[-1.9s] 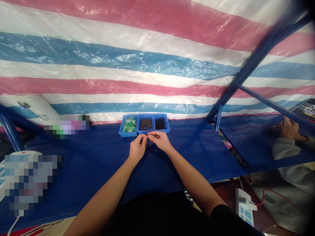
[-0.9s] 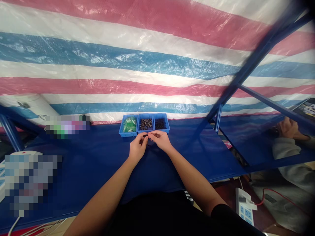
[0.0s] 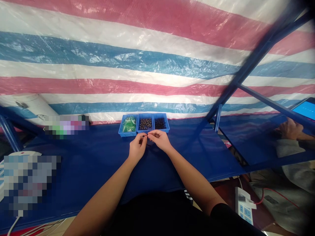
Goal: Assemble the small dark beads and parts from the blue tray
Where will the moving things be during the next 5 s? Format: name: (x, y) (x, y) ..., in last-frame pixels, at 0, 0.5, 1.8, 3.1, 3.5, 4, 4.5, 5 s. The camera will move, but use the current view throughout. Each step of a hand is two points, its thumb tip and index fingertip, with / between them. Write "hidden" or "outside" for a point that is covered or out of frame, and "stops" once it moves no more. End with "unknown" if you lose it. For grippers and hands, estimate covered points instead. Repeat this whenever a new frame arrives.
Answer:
right hand: (149, 136)/(148, 134) (149, 136)/(148, 134) (148, 137)/(147, 135) (148, 146)/(148, 144) (151, 143)/(150, 143) (151, 138)/(149, 136) stops

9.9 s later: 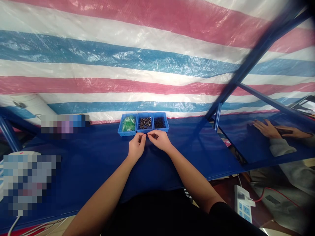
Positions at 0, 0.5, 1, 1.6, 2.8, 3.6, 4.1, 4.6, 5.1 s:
left hand: (145, 137)/(145, 137) (145, 137)/(146, 138) (145, 136)/(146, 136) (137, 134)/(139, 133) (146, 138)/(146, 135) stops
right hand: (149, 136)/(147, 135) (149, 136)/(147, 135) (158, 126)/(160, 120) (141, 154)/(144, 149) (150, 135)/(152, 136) (148, 135)/(146, 134) stops

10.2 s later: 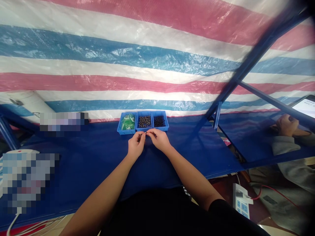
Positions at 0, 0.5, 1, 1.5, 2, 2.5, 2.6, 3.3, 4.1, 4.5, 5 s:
left hand: (145, 136)/(145, 135) (144, 135)/(145, 133) (144, 136)/(145, 133) (144, 135)/(145, 134) (139, 133)/(140, 133) (139, 134)/(141, 134) (139, 134)/(140, 134) (143, 136)/(145, 136) (145, 137)/(145, 136) (146, 140)/(147, 139) (147, 140)/(148, 139)
right hand: (149, 134)/(146, 133) (147, 134)/(146, 132) (148, 134)/(146, 134) (148, 135)/(145, 134) (148, 139)/(151, 144) (154, 128)/(151, 129) (157, 126)/(154, 125) (157, 117)/(158, 116) (158, 117)/(157, 117) (157, 118)/(156, 117) (149, 110)/(149, 110)

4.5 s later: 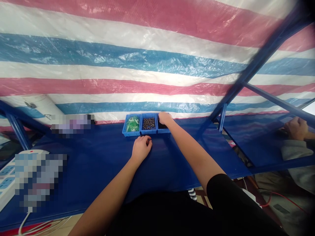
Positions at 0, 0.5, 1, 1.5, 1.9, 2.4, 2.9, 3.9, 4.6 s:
small black part: hidden (152, 112) (151, 133) (152, 138) (151, 135) stops
right hand: (161, 120)/(160, 118) (153, 112)/(153, 112) (153, 133)/(151, 135) (154, 140)/(153, 140) (153, 137)/(150, 136) (151, 135)/(150, 137) (152, 136)/(151, 137) stops

